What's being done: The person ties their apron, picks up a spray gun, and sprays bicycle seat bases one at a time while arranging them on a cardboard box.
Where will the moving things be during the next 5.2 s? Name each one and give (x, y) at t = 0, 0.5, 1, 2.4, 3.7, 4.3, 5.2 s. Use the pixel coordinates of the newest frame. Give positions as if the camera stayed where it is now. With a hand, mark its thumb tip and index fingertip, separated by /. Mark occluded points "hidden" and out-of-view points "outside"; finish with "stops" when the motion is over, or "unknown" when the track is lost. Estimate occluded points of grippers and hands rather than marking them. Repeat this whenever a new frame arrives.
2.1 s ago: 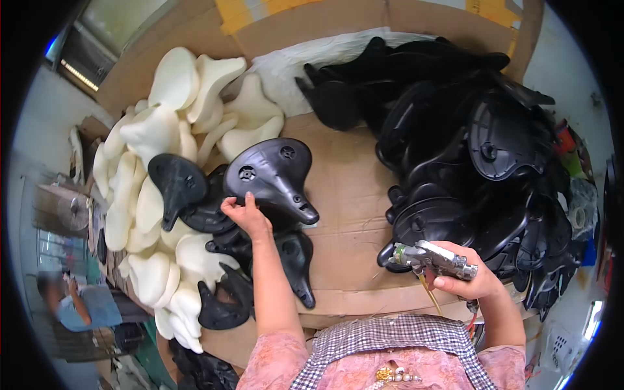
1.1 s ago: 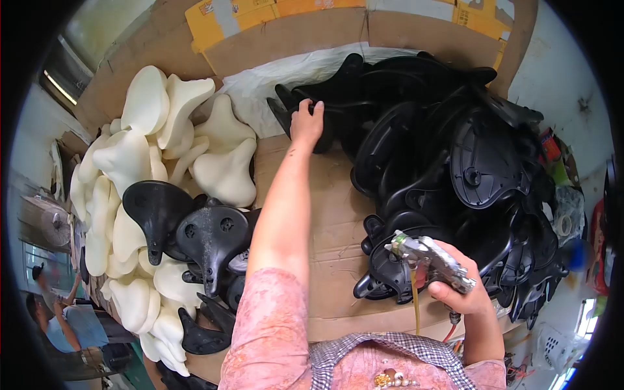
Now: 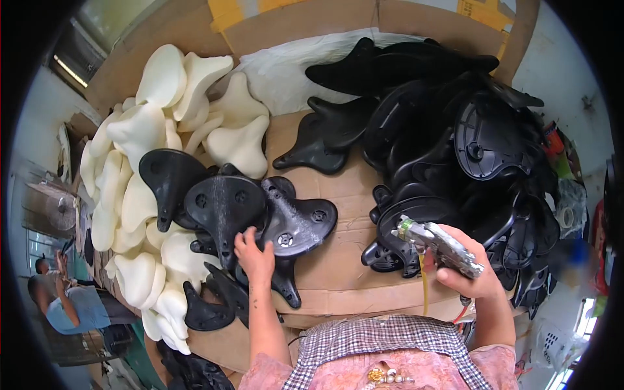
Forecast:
metal spray gun: (439, 246) (441, 213) (450, 221) (479, 237) (440, 309) (408, 347) (441, 337)
black plastic seat base: (297, 222) (307, 235) stops
black plastic seat base: (314, 146) (313, 134) (288, 180) (261, 184) stops
black plastic seat base: (384, 256) (384, 256) (384, 256) (387, 256) (258, 243) (269, 247) (151, 218)
black plastic seat base: hidden hidden hidden hidden (405, 228) (405, 228) (264, 262)
left hand: (269, 239)/(256, 227) (324, 130)/(324, 130) (266, 210)/(262, 205) (385, 240)/(379, 233) (212, 271)/(223, 261) (237, 285)/(231, 281) (253, 265)/(247, 256)
right hand: (432, 274)/(430, 229) (438, 240)/(434, 199) (437, 261)/(438, 197) (468, 261)/(474, 216) (429, 335)/(434, 294) (407, 365)/(399, 340) (431, 355)/(436, 326)

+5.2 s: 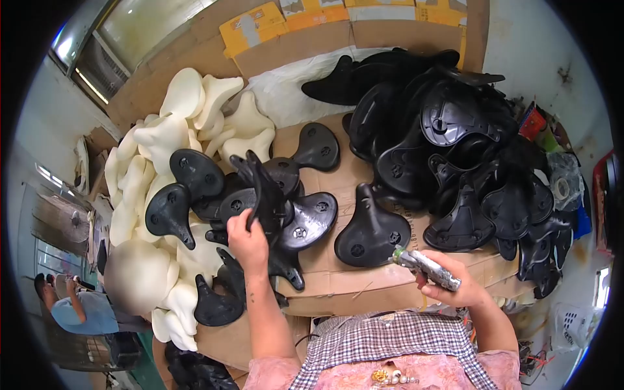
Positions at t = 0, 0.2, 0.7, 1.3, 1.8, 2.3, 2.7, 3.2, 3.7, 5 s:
metal spray gun: (426, 268) (415, 262) (427, 265) (422, 267) (444, 278) (462, 281) (445, 285) (356, 269) (436, 266) (451, 268)
black plastic seat base: (371, 232) (371, 232) (371, 232) (371, 232) (371, 232) (371, 232) (359, 242) (173, 350) hidden hidden
black plastic seat base: (265, 195) (306, 204) (355, 190) (317, 190) (291, 211) (308, 220) (349, 222) (148, 349) hidden hidden
black plastic seat base: (407, 166) (407, 166) (407, 166) (407, 166) (407, 166) (407, 166) (407, 166) (407, 166) (407, 166) (346, 226)
left hand: (258, 219)/(254, 211) (279, 209)/(269, 202) (318, 190)/(319, 200) (301, 211)/(295, 208) (279, 237)/(271, 233) (292, 251)/(285, 243) (350, 246)/(345, 246) (181, 367)/(180, 367) (317, 232)/(314, 225) (328, 226)/(329, 218)
right hand: (421, 291)/(417, 256) (412, 288)/(407, 251) (419, 288)/(419, 252) (416, 287)/(413, 253) (439, 302)/(438, 263) (452, 302)/(454, 267) (436, 306)/(439, 268) (357, 289)/(347, 260) (426, 287)/(428, 253) (445, 291)/(442, 256)

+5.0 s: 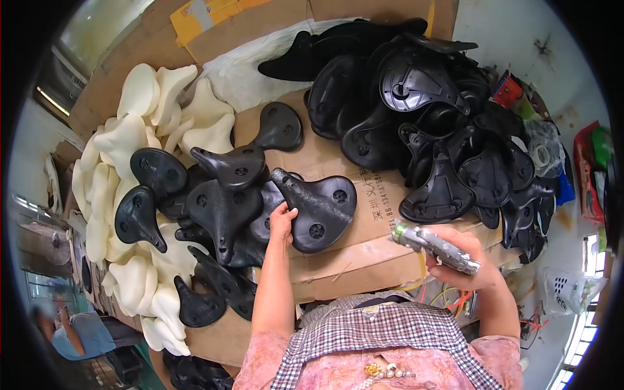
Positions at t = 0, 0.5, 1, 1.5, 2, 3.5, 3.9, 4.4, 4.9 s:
metal spray gun: (435, 248) (445, 213) (438, 190) (433, 223) (445, 245) (432, 211) (447, 181) (413, 183) (416, 197)
black plastic seat base: (317, 207) (164, 185) (185, 231) stops
black plastic seat base: (334, 95) (334, 95) (335, 92) (319, 195) (319, 201) (236, 138) stops
black plastic seat base: (373, 141) (373, 141) (373, 141) (373, 141) (373, 141) (293, 174) (171, 163) stops
black plastic seat base: hidden hidden hidden hidden hidden hidden (280, 127) (298, 154) (257, 149)
left hand: (297, 209)/(297, 200) (176, 214)/(170, 217) (316, 116)/(312, 112) (311, 235)/(300, 215) (299, 227)/(292, 230) (270, 199)/(269, 203) (292, 130)/(294, 132) (276, 164)/(274, 161) (221, 176)/(224, 173)
right hand: (430, 273)/(423, 236) (442, 237)/(441, 199) (435, 213)/(429, 177) (432, 250)/(423, 209) (439, 274)/(434, 233) (426, 241)/(419, 197) (445, 203)/(442, 169) (410, 204)/(405, 171) (414, 224)/(407, 184)

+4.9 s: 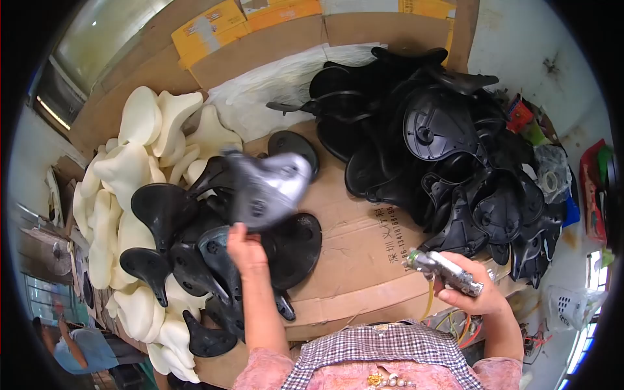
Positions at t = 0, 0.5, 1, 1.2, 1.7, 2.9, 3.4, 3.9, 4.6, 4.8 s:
metal spray gun: (444, 271) (455, 192) (436, 229) (458, 219) (464, 223) (459, 272) (462, 329) (463, 334) (464, 325) (496, 305)
black plastic seat base: (268, 185) (239, 159) stops
black plastic seat base: (317, 105) (302, 106) (293, 146) (292, 163) (284, 182) (298, 198) stops
black plastic seat base: hidden hidden hidden hidden hidden (378, 217) (390, 243) (335, 248) (225, 240) (225, 240)
black plastic seat base: hidden hidden hidden hidden hidden hidden hidden (386, 243) (375, 230) (370, 232)
left hand: (234, 224)/(237, 220) (286, 99)/(287, 110) (277, 165)/(268, 161) (278, 181)/(269, 177) (241, 180)/(231, 172) (333, 232)/(332, 235) (331, 235)/(327, 232) (274, 244)/(273, 241) (341, 226)/(335, 218) (338, 231)/(332, 225)
right hand: (439, 297)/(436, 258) (454, 225)/(451, 180) (436, 252)/(426, 219) (455, 248)/(450, 202) (461, 248)/(456, 209) (452, 299)/(453, 259) (455, 350)/(458, 316) (458, 355)/(463, 318) (458, 342)/(461, 311) (483, 332)/(490, 293)

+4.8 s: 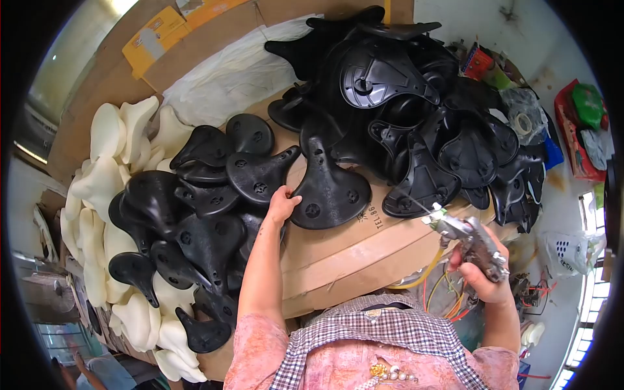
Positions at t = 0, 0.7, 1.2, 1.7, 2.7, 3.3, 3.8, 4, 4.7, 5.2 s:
metal spray gun: (468, 240) (494, 269) (526, 246) (522, 233) (497, 226) (479, 246) (490, 241) (492, 250) (515, 238) (525, 232)
black plastic seat base: (329, 192) (203, 161) stops
black plastic seat base: (420, 185) (420, 185) (372, 203) (325, 231) (110, 255) stops
black plastic seat base: hidden hidden (424, 155) (424, 155) (435, 218) (425, 255) stops
black plastic seat base: hidden hidden hidden hidden hidden (286, 245) (319, 281) (312, 286) (347, 235) (311, 259)
left hand: (300, 198)/(294, 194) (368, 189)/(363, 176) (412, 211)/(402, 206) (326, 268)/(312, 261) (377, 223)/(361, 216) (296, 267)/(293, 269) (293, 282)/(269, 294) (287, 287)/(280, 294) (343, 263)/(328, 260) (309, 295)/(300, 291)
right hand: (458, 273)/(459, 227) (489, 293)/(489, 256) (528, 264)/(519, 234) (524, 258)/(514, 227) (505, 245)/(490, 216) (481, 265)/(470, 238) (492, 259)/(483, 233) (496, 266)/(482, 240) (519, 260)/(507, 227) (528, 255)/(515, 221)

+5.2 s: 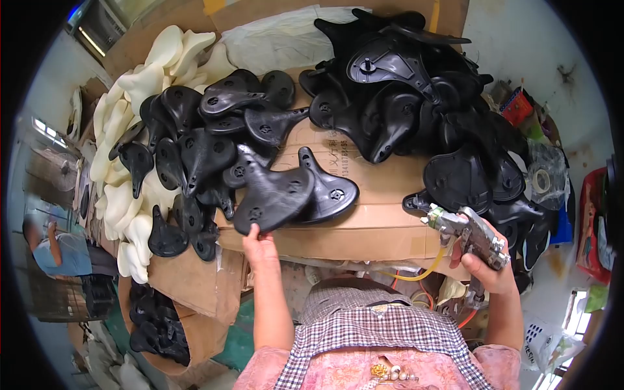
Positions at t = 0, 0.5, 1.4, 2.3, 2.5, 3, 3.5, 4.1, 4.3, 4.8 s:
metal spray gun: (468, 234) (471, 249) (325, 215) (404, 201) (420, 179) (401, 122) (403, 148) (385, 178) (352, 172) (339, 159)
black plastic seat base: (328, 192) (335, 197) (113, 317) hidden hidden hidden hidden hidden hidden hidden
black plastic seat base: (270, 195) (300, 193) (158, 266) hidden hidden hidden hidden hidden hidden hidden
black plastic seat base: (336, 114) (336, 114) (336, 114) (336, 114) (339, 111) (323, 135) (301, 137) (295, 167) (259, 132) (243, 139)
left hand: (252, 223)/(248, 218) (281, 217)/(279, 217) (160, 293)/(158, 292) (331, 123)/(330, 127) (343, 118)/(343, 118) (304, 131)/(299, 121) (322, 128)/(314, 127) (280, 145)/(278, 140) (230, 145)/(227, 145) (217, 162)/(214, 161)
right hand: (463, 263)/(461, 218) (467, 281)/(461, 233) (326, 245)/(320, 202) (393, 225)/(402, 188) (415, 195)/(420, 166) (394, 130)/(411, 111) (393, 158)/(400, 139) (375, 197)/(381, 163) (347, 195)/(346, 160) (330, 186)/(336, 148)

